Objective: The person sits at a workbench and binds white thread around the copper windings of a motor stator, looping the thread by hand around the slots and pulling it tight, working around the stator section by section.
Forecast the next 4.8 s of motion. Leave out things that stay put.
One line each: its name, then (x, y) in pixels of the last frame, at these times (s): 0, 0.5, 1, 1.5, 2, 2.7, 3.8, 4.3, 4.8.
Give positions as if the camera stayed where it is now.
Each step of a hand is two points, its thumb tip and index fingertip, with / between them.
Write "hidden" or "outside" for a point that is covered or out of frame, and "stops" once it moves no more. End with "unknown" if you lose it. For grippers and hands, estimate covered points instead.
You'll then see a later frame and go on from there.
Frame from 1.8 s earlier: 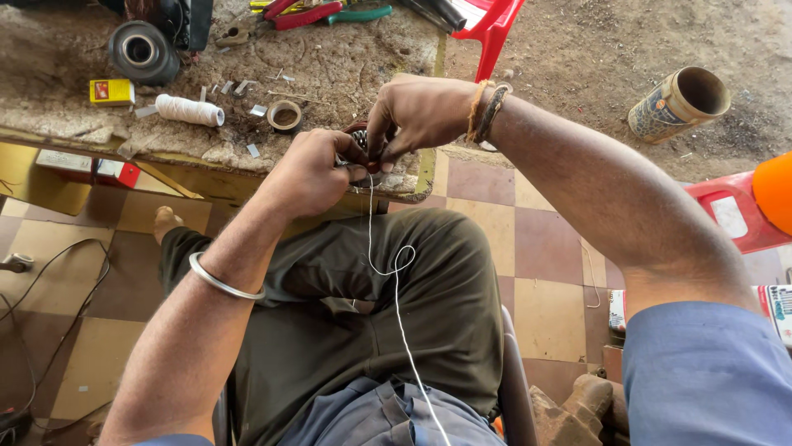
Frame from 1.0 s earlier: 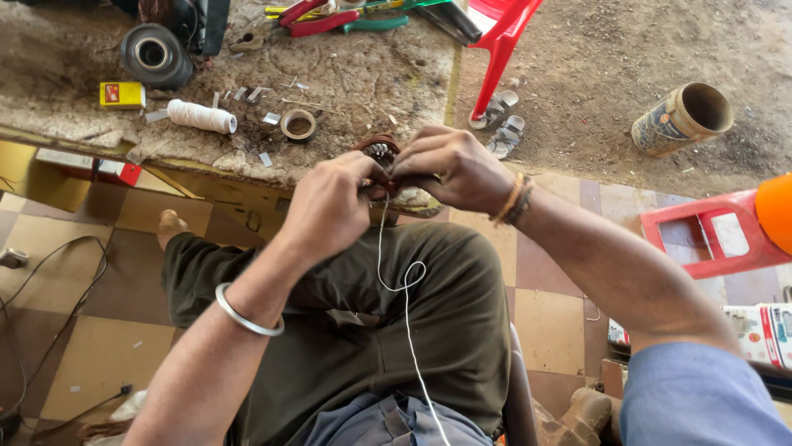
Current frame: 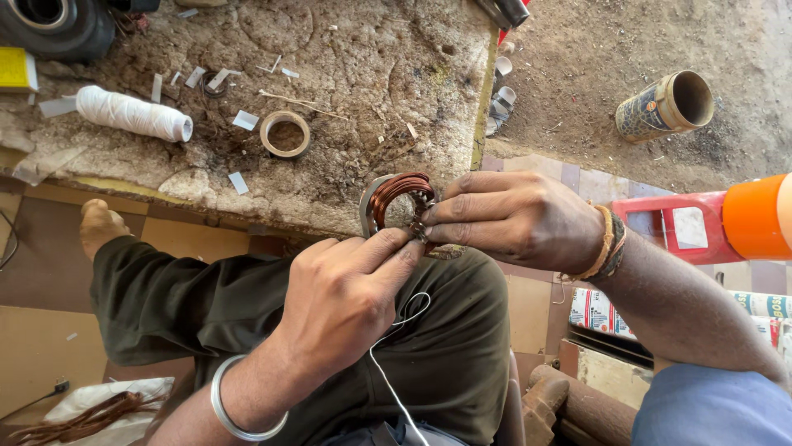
motor stator with copper windings: (398, 211) (389, 195) (393, 196) (398, 199) (402, 205) (402, 212) (413, 217) (411, 211) (409, 211)
length of white thread: (396, 326) (389, 317) (398, 329) (412, 344) (423, 360) (428, 367) (450, 358) (436, 344) (430, 348)
left hand: (400, 266)/(418, 244) (388, 242)/(419, 224) (393, 241)/(414, 225) (386, 240)/(416, 228) (393, 247)/(415, 235) (391, 244)/(412, 234) (402, 245)/(421, 232) (394, 241)/(408, 232) (397, 238)/(407, 223)
right hand: (462, 245)/(434, 230) (451, 217)/(430, 208) (447, 239)/(425, 218) (445, 230)/(431, 221) (461, 241)/(438, 228) (465, 250)/(433, 244) (462, 293)/(476, 292) (427, 264)/(441, 259) (431, 252)/(433, 246)

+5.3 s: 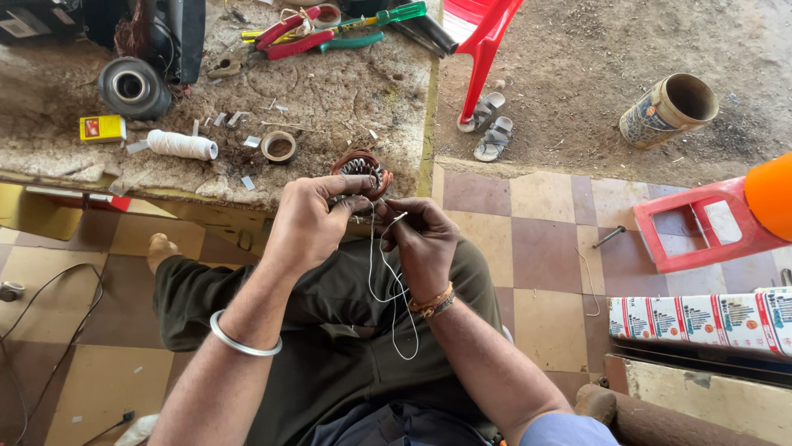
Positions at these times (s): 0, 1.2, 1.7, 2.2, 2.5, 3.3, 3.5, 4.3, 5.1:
motor stator with copper windings: (360, 176) (357, 176) (356, 182) (355, 185) (356, 187) (356, 186) (356, 185) (353, 182) (347, 185)
length of white thread: (396, 291) (407, 211) (421, 324) (420, 320) (419, 316) (389, 340) (385, 352) (365, 325) (385, 318)
left hand: (352, 201)/(374, 180) (351, 205)/(368, 188) (344, 208)/(358, 195) (342, 210)/(358, 198) (341, 210)/(360, 198) (342, 209)/(362, 198) (343, 208)/(361, 197) (345, 211)/(358, 198) (328, 209)/(344, 197)
right hand: (391, 214)/(394, 204) (609, 235)/(601, 240) outside unknown

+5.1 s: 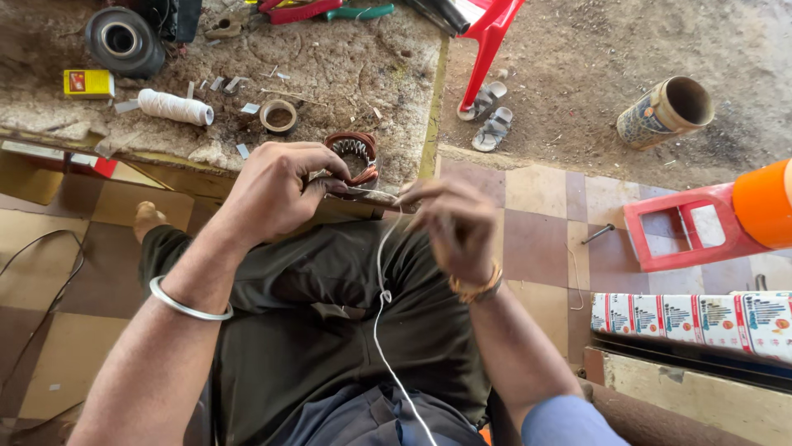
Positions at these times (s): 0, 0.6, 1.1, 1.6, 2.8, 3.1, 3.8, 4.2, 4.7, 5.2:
length of white thread: (384, 297) (377, 296) (377, 296) (390, 305) (374, 281) (375, 283) (377, 287) (378, 285) (378, 289) (366, 264)
left hand: (329, 183)/(347, 172) (344, 188)/(362, 170) (344, 184)/(362, 172) (346, 187)/(363, 172) (342, 186)/(357, 161) (340, 186)/(357, 148) (340, 183)/(352, 139) (337, 182)/(345, 131) (345, 180)/(335, 127) (335, 181)/(329, 124)
right hand: (414, 204)/(407, 217) (376, 181)/(360, 173) (379, 180)/(364, 170) outside (372, 217)/(383, 213) (373, 216)/(389, 216) (366, 196)/(374, 203) (370, 205)/(377, 199) (376, 201)/(386, 199) (360, 161)/(357, 147)

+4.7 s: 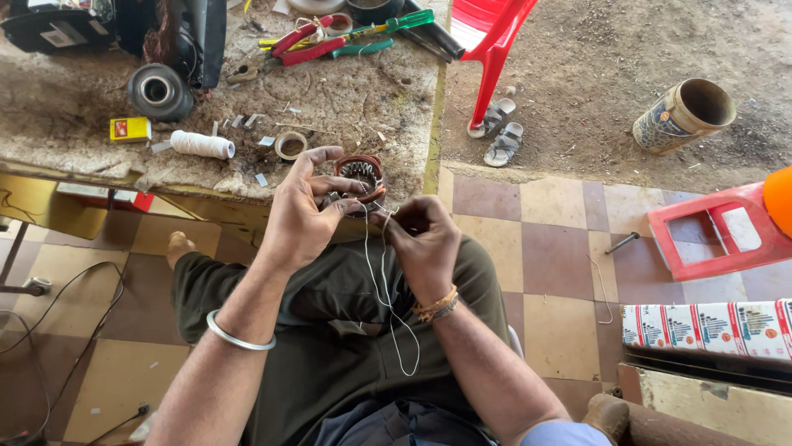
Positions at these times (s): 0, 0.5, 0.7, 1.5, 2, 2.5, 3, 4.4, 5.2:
length of white thread: (387, 301) (374, 277) (376, 271) (380, 222) (418, 324) (446, 301) (461, 289) (383, 332) (395, 326)
left hand: (352, 199)/(341, 151) (343, 200)/(335, 149) (341, 201)/(338, 152) (350, 203)/(368, 186) (355, 204)/(375, 189) (354, 204)/(371, 193) (356, 205)/(373, 189) (353, 207)/(361, 195) (348, 209)/(363, 193)
right hand: (382, 217)/(392, 215) (364, 180)/(360, 168) (366, 169)/(362, 160) (530, 233)/(536, 231) outside unknown

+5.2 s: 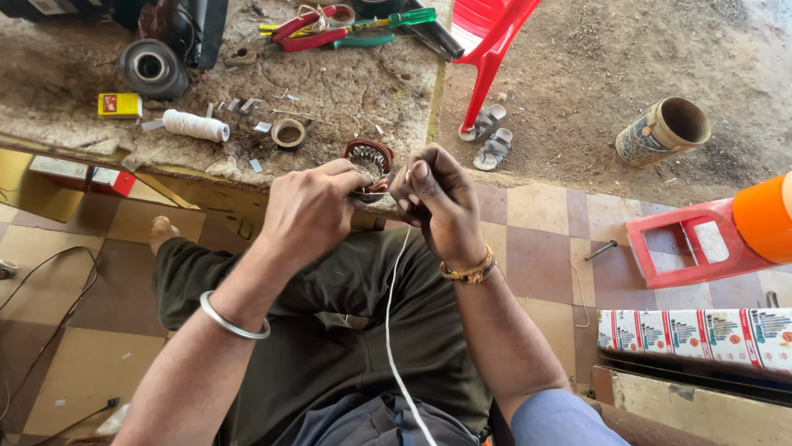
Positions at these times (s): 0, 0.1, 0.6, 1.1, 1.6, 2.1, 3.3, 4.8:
length of white thread: (389, 316) (400, 320) (375, 306) (402, 296) (389, 276) (382, 276) (378, 266) (445, 309)
left hand: (345, 199)/(360, 184) (344, 201)/(360, 183) (361, 190)/(366, 181) (355, 189)/(366, 180) (350, 189)/(364, 173) (347, 189)/(357, 168) (342, 190)/(341, 139) (360, 194)/(369, 180)
right hand: (422, 162)/(415, 174) (417, 169)/(410, 180) (392, 229)/(393, 228) outside (405, 228)/(411, 218) (390, 227)/(396, 214) (365, 167)/(369, 156) (701, 433)/outside

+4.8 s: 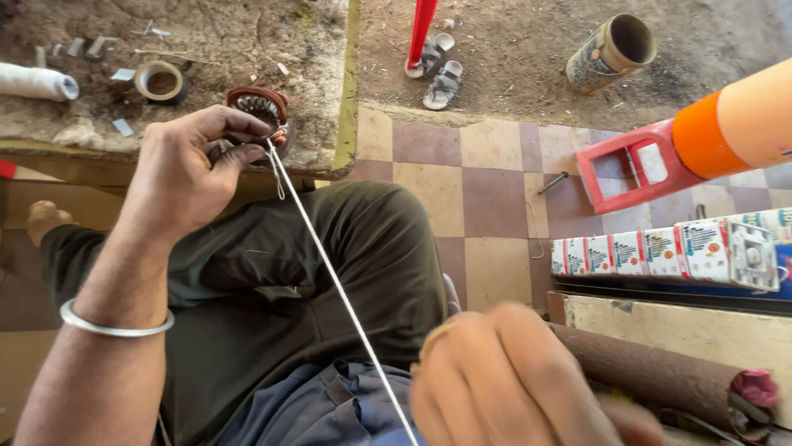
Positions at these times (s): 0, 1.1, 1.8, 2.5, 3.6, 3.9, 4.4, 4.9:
length of white thread: (340, 287) (329, 287) (326, 278) (325, 281) (342, 280) (322, 291) (228, 299) (309, 283)
left hand: (258, 147)/(266, 128) (249, 146)/(267, 127) (251, 148)/(252, 141) (262, 151)/(262, 139) stops
right hand: (631, 407)/(565, 430) (287, 177)/(292, 167) (309, 152)/(309, 165) (298, 172)/(293, 155) (298, 153)/(300, 145) (284, 192)/(285, 177) (414, 278)/(400, 258) outside

